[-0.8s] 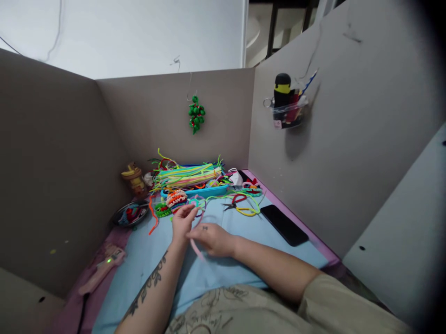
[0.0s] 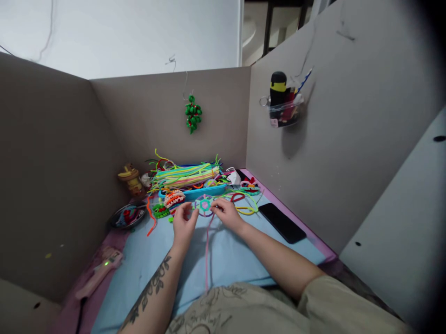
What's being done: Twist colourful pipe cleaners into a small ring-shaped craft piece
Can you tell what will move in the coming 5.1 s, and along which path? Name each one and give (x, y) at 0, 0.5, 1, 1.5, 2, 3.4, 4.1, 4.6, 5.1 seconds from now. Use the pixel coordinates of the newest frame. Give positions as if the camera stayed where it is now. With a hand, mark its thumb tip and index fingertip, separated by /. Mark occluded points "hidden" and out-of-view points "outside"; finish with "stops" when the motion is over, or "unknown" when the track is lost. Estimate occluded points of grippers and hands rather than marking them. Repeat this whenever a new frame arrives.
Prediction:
teal and pink pipe cleaner ring: (205, 206) (202, 211) (198, 208) (197, 206) (195, 206) (200, 209) (202, 210) (198, 209) (199, 210)
left hand: (198, 211)/(193, 204) (208, 216)/(200, 200) (202, 212)/(194, 198) (200, 210)/(191, 197) (196, 209)/(186, 198) (205, 215)/(197, 199) (207, 217)/(202, 202) (200, 210)/(194, 199) (203, 213)/(194, 198)
right hand: (211, 208)/(210, 210) (210, 212)/(207, 213) (212, 210)/(208, 208) (206, 214)/(208, 211) (206, 215)/(200, 207) (209, 210)/(207, 209) (207, 213)/(209, 217) (211, 216)/(204, 210) (209, 215)/(205, 218)

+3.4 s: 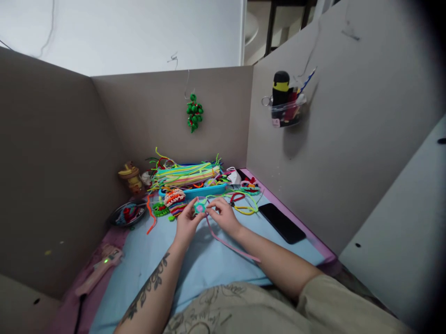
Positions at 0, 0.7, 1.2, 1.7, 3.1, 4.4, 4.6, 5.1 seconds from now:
teal and pink pipe cleaner ring: (201, 208) (203, 210) (198, 208) (199, 209) (208, 218) (208, 207) stops
left hand: (205, 214)/(197, 198) (207, 216)/(202, 201) (200, 209)/(195, 198) (204, 212)/(194, 197) (212, 222)/(207, 204) (208, 214)/(197, 201) (207, 212)/(194, 201) (207, 212)/(192, 199)
right hand: (209, 209)/(207, 208) (208, 212)/(210, 217) (211, 215)/(205, 209) (209, 214)/(205, 217) (209, 208)/(210, 212) stops

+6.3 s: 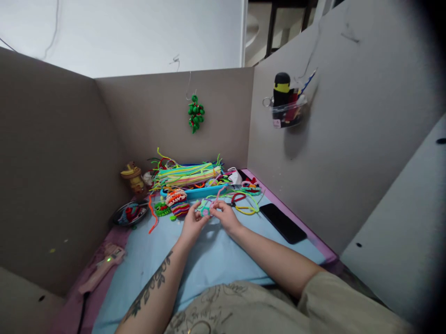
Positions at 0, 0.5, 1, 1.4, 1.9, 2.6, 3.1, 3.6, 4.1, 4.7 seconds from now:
teal and pink pipe cleaner ring: (204, 209) (202, 209) (209, 211) (202, 209) (202, 208) (200, 205) (199, 205) (191, 202) (203, 208) (203, 209)
left hand: (211, 215)/(203, 202) (207, 212)/(197, 204) (213, 217)/(206, 205) (207, 213)/(198, 202) (205, 215)/(199, 203) (203, 210)/(194, 201) (204, 211)/(194, 201) (195, 206)/(185, 200) (207, 213)/(198, 203) (209, 214)/(201, 204)
right hand: (211, 209)/(212, 210) (223, 196)/(222, 199) (225, 196)/(224, 192) (228, 193)/(225, 193) (222, 198)/(219, 199) (217, 201)/(217, 196) (203, 218)/(204, 220) (201, 254)/(205, 256) (211, 209)/(211, 208) (210, 211)/(208, 212)

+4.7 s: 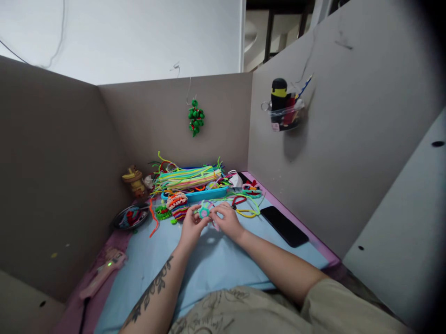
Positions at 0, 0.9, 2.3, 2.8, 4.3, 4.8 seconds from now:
left hand: (209, 217)/(201, 207) (209, 217)/(202, 207) (205, 215)/(200, 207) (207, 215)/(203, 207) (201, 213)/(197, 209) (205, 216)/(199, 211)
right hand: (211, 214)/(209, 215) (212, 212)/(211, 216) (211, 215)/(210, 213) (210, 215)/(211, 215) (216, 206)/(216, 210) (212, 210)/(212, 216)

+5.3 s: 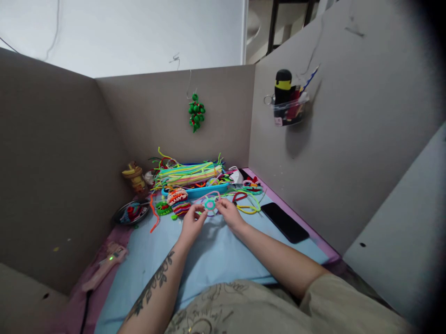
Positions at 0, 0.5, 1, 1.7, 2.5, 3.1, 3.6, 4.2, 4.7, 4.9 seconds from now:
left hand: (207, 212)/(205, 209) (206, 212)/(206, 215) (211, 217)/(209, 221) (205, 212)/(204, 215) (206, 213)/(205, 210) (205, 211)/(205, 214) (199, 207)/(195, 204) (210, 216)/(208, 209) (210, 215)/(208, 210) (206, 211)/(203, 208)
right hand: (216, 202)/(217, 209) (212, 212)/(209, 212) (211, 214)/(208, 215) (215, 206)/(215, 207) (217, 201)/(220, 205) (216, 202)/(216, 204) (216, 202)/(219, 206) (211, 209)/(215, 213) (210, 211)/(213, 215) (219, 199)/(218, 205)

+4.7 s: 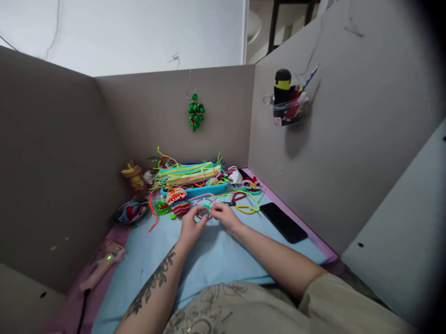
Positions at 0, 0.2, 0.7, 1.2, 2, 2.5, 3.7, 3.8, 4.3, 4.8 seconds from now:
teal and pink pipe cleaner ring: (205, 205) (203, 205) (207, 208) (200, 208) (207, 209) (204, 205) (203, 204) (201, 203) (188, 204) (205, 206)
left hand: (208, 214)/(207, 210) (205, 211)/(202, 207) (206, 211)/(202, 208) (201, 208)/(197, 206) (209, 215)/(207, 212) (206, 214)/(205, 211) (201, 209)/(197, 207) (198, 207)/(193, 205) (189, 204)/(185, 204) (204, 211)/(201, 210)
right hand: (208, 210)/(212, 214) (218, 198)/(217, 204) (218, 203)/(217, 198) (225, 194)/(226, 195) (211, 211)/(214, 211) (206, 220)/(208, 210) (205, 226)/(204, 209) (204, 227)/(205, 205) (202, 239)/(196, 236) (214, 208)/(213, 210)

